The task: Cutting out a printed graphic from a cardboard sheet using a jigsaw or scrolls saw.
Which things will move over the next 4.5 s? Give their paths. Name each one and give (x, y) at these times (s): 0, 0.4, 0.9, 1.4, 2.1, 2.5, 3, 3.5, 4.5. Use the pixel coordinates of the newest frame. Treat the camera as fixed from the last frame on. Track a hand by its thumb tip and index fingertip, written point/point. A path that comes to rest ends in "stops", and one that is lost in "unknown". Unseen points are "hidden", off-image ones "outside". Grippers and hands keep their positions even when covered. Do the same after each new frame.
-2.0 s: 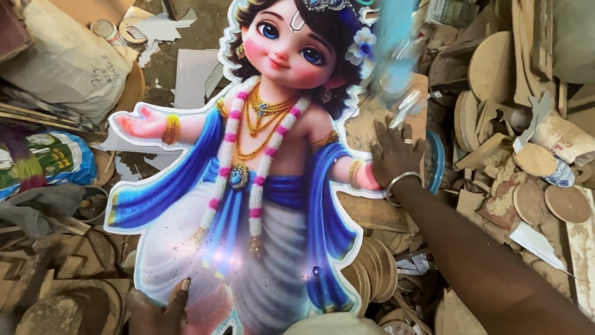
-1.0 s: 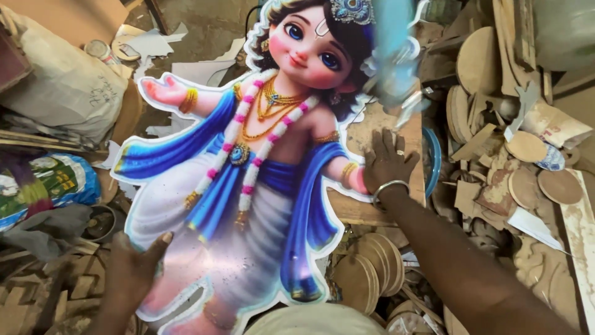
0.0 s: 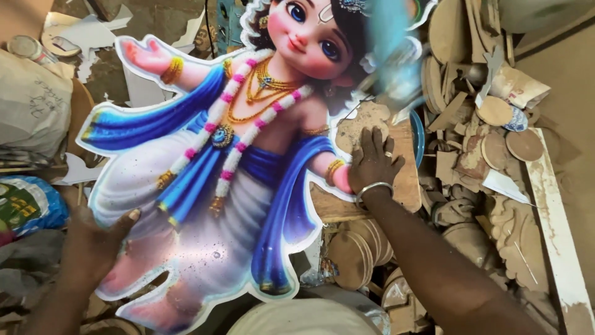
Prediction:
printed Krishna cutout board: (240, 133) (240, 134) (241, 136) (240, 138) (243, 149) stops
left hand: (137, 215)/(115, 215) (137, 214)/(124, 205) (138, 218)/(115, 210) (140, 223)/(124, 210) (148, 239)/(117, 247) (150, 242)/(126, 246) (154, 246)/(139, 252) (154, 247)/(137, 250) (153, 246)/(134, 251)

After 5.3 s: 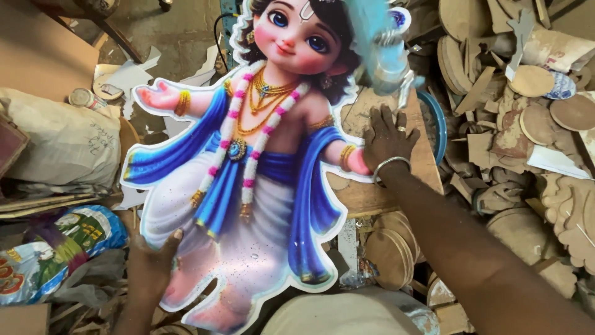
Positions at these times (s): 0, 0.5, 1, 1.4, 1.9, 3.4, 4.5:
printed Krishna cutout board: (253, 144) (258, 131) (273, 100) (271, 93) (256, 92) (279, 69) (288, 62)
left hand: (179, 232)/(165, 227) (174, 212)/(152, 217) (165, 133)/(134, 120) (337, 165)/(312, 127) (331, 170)/(308, 125) (327, 174)/(320, 115) (336, 131)/(324, 102)
right hand: (369, 132)/(375, 109) (370, 133)/(380, 112) (375, 142)/(389, 121) (375, 135)/(392, 108) (378, 78)/(397, 48) (383, 115)/(389, 88) (385, 119)/(400, 93)

